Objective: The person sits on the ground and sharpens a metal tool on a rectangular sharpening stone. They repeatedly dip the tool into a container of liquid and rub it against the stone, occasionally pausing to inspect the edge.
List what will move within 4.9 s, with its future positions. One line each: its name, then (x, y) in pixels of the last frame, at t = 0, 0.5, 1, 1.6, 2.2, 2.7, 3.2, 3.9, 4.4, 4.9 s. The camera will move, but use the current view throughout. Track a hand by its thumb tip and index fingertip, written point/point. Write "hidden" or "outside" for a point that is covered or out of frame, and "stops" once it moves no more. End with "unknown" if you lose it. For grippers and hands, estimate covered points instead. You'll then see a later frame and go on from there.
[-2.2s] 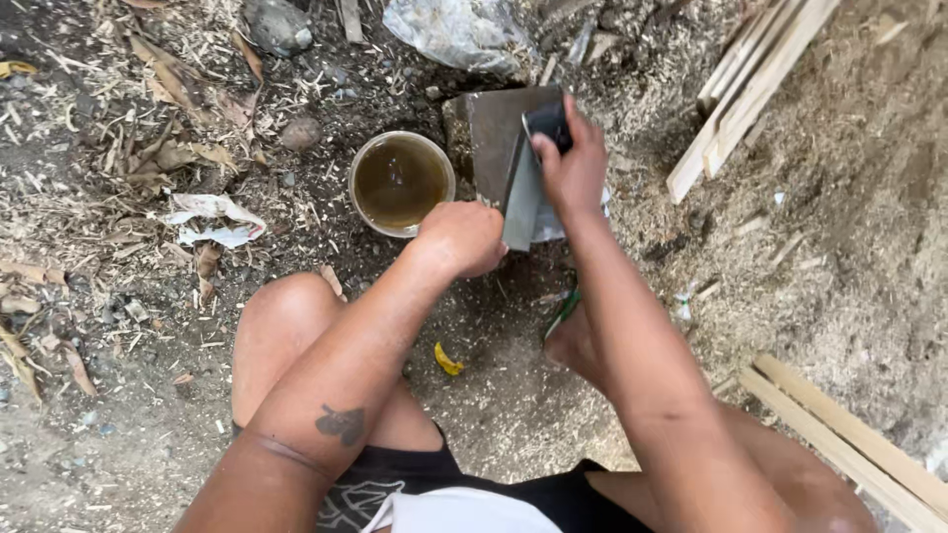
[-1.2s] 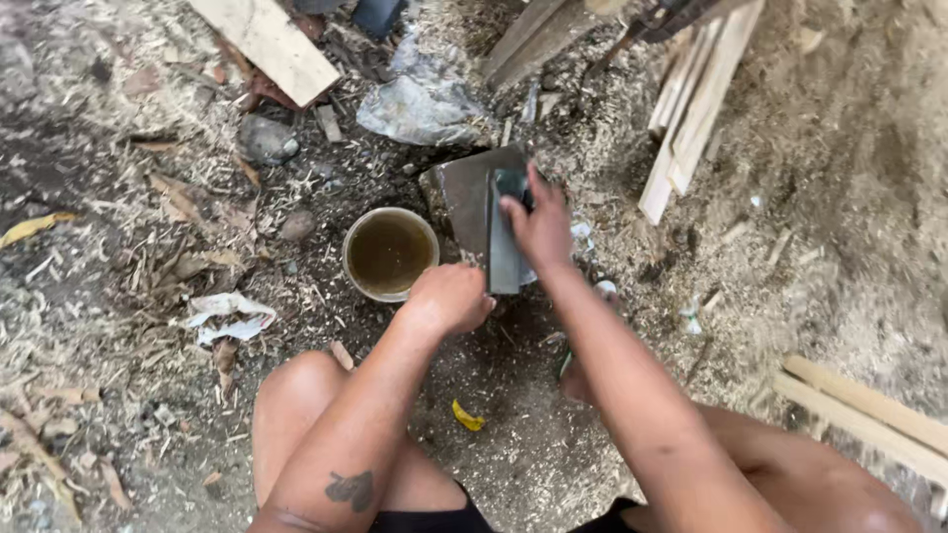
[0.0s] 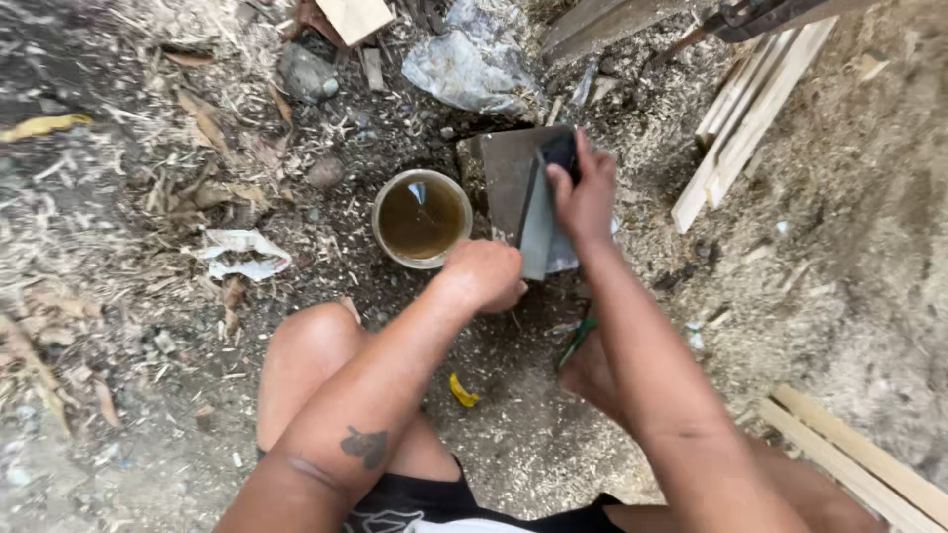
black metal blade tool: (558, 155) (563, 146) (564, 185) (551, 226) (398, 226) (557, 237) (549, 223) (561, 163) (559, 163) (563, 175)
left hand: (516, 291)/(503, 278) (530, 303)/(515, 283) (531, 309)/(512, 293) (505, 296)/(501, 287) (562, 351)/(528, 359) (492, 309)/(489, 300) (497, 297)/(488, 288) (502, 308)/(495, 303) (493, 303)/(482, 294) (498, 309)/(480, 298)
right hand: (552, 179)/(581, 141) (553, 169)/(585, 126) (540, 187)/(581, 173) (530, 226)/(562, 218) (402, 244)/(402, 210) (545, 237)/(584, 214) (537, 222)/(582, 190) (550, 180)/(581, 140) (545, 170)/(578, 130) (550, 190)/(580, 162)

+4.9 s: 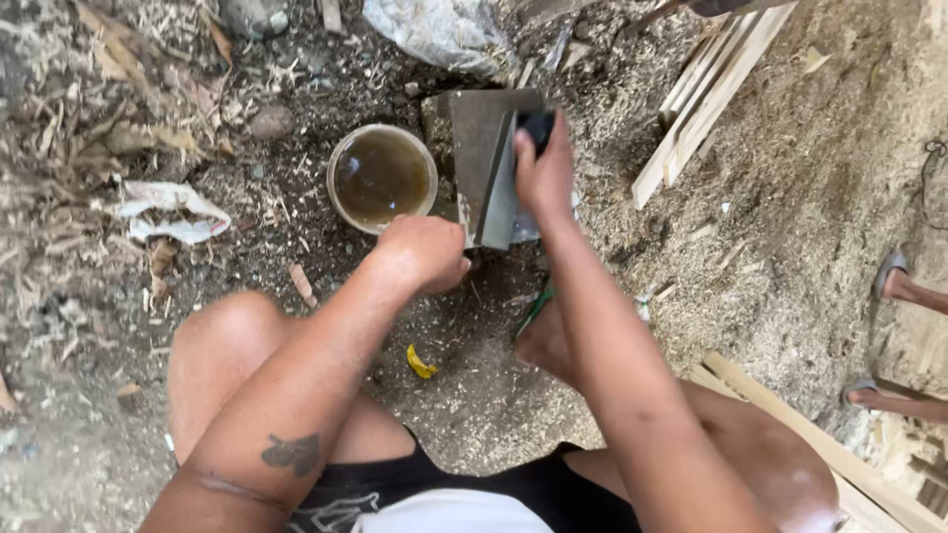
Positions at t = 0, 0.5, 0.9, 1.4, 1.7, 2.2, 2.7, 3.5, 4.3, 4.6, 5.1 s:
black metal blade tool: (535, 129) (532, 169) (536, 156) (525, 192) (541, 131) (535, 141) (523, 173) (542, 124) (524, 167) (509, 214) (510, 213)
left hand: (464, 266)/(444, 255) (463, 264)/(443, 254) (454, 261)/(437, 259) (461, 255)/(443, 250) (461, 252)/(445, 249) (457, 251)/(442, 247) (455, 245)/(438, 239) (459, 255)/(441, 251) (460, 252)/(449, 246) (445, 241)/(448, 235) (445, 241)/(448, 236)
right hand: (521, 143)/(552, 117) (516, 166)/(555, 162) (517, 154)/(567, 143) (509, 181)/(554, 160) (510, 119)/(554, 93) (513, 140)/(562, 115) (503, 169)/(551, 142) (518, 121)/(560, 95) (509, 164)/(554, 135) (492, 204)/(544, 169) (491, 203)/(544, 166)

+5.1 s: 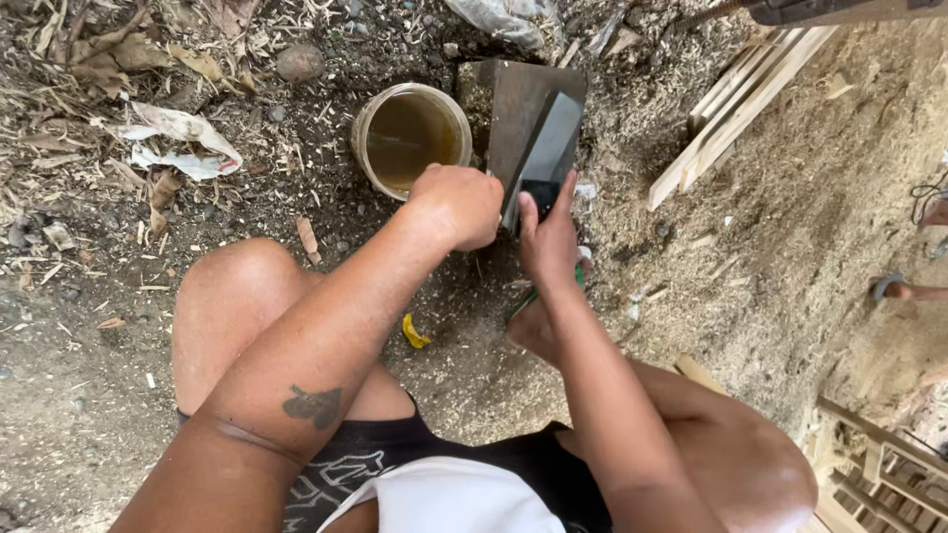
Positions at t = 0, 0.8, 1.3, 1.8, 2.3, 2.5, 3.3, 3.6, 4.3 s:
black metal blade tool: (539, 197) (590, 87) (592, 79) (591, 95) (575, 110) (569, 149) (559, 170) (575, 133) (590, 99)
left hand: (474, 217)/(475, 212) (459, 230)/(463, 227) (468, 234)/(473, 230) (470, 237)/(475, 228) (471, 229)/(476, 224) (466, 221)/(470, 216) (466, 222)/(470, 220) (465, 227)/(467, 224) (478, 231)/(481, 234)
right hand: (522, 184)/(582, 153) (565, 82)/(625, 54) (566, 76)/(617, 41) (573, 88)/(619, 64) (556, 115)/(598, 87) (556, 135)/(595, 113) (550, 141)/(593, 120) (559, 126)/(602, 108) (567, 104)/(611, 89)

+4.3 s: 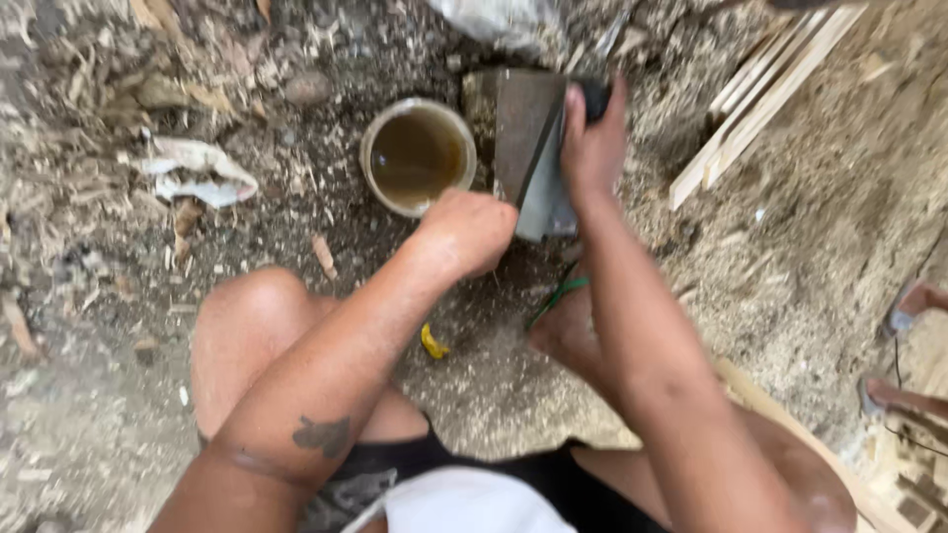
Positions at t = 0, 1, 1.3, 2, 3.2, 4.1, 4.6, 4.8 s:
black metal blade tool: (590, 99) (580, 116) (590, 89) (573, 152) (577, 112) (628, 48) (583, 202) (580, 211)
left hand: (481, 239)/(485, 242) (484, 244)/(491, 239) (484, 227)/(503, 225) (504, 224)/(501, 221) (480, 235)/(489, 226) (516, 236)/(503, 208) (620, 248)/(593, 134) (607, 248)/(592, 151)
right hand: (566, 106)/(612, 87) (556, 109)/(609, 82) (574, 80)/(619, 56) (559, 139)/(606, 110) (557, 115)/(603, 82) (673, 21)/(633, 19) (601, 198)/(549, 156) (587, 211)/(540, 167)

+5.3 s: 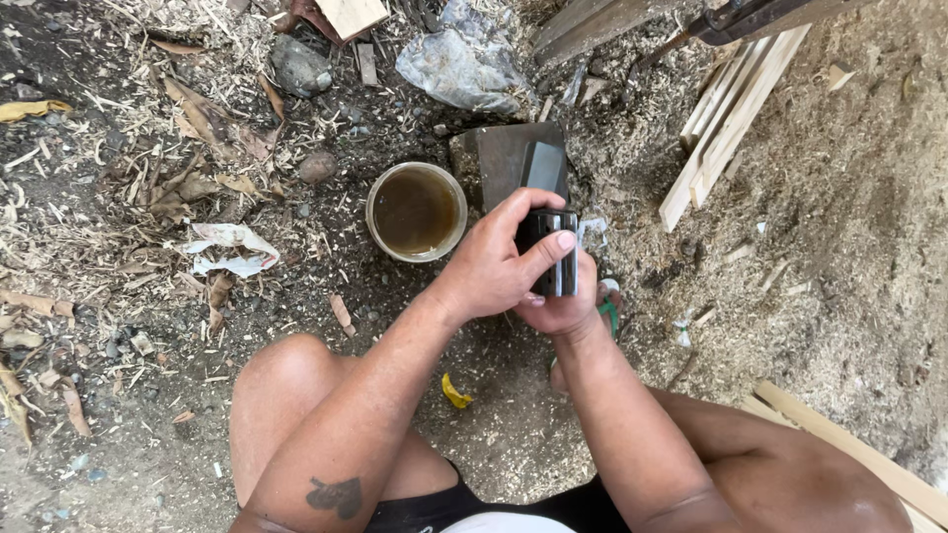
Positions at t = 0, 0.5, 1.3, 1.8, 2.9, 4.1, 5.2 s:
black metal blade tool: (552, 249) (562, 232) (547, 197) (550, 202) (565, 213) (567, 146) (547, 222)
left hand: (575, 239)/(561, 201) (557, 235)/(542, 184) (498, 253)/(483, 222) (495, 291)/(479, 270) (490, 167)/(508, 179) (435, 159)/(462, 166) (515, 258)/(502, 244)
right hand: (562, 227)/(516, 226) (592, 209)/(546, 218) (538, 200)/(568, 192) (539, 198)/(568, 186) (558, 216)/(584, 204) (551, 162)/(584, 132) (536, 226)/(570, 188)

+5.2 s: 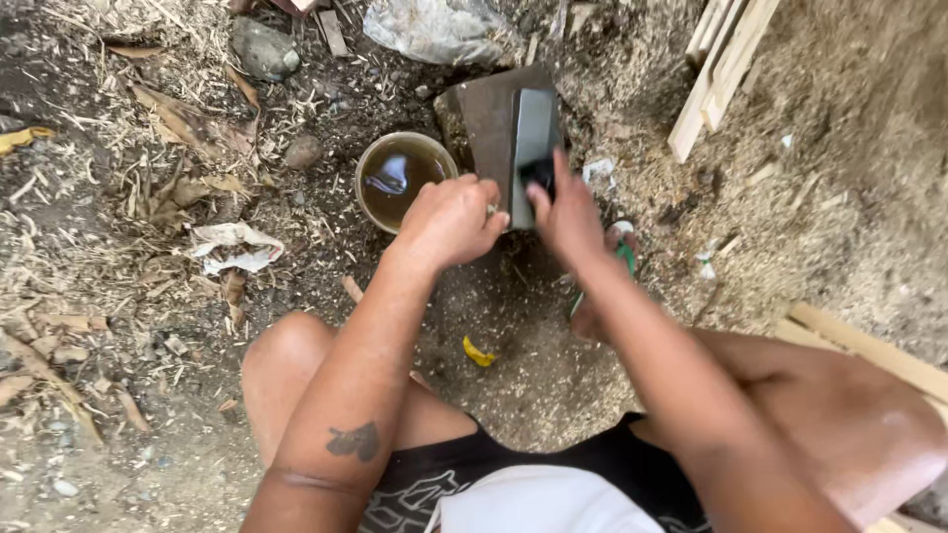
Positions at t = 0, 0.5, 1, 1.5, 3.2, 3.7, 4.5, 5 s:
black metal blade tool: (538, 176) (533, 190) (543, 178) (544, 176) hidden hidden (559, 123) (556, 97)
left hand: (504, 221)/(489, 208) (491, 225)/(477, 208) (498, 226)/(483, 220) (503, 241)/(494, 231) (510, 231)/(512, 234) (512, 226)/(515, 233) (514, 237)/(514, 237) (522, 238)/(514, 233)

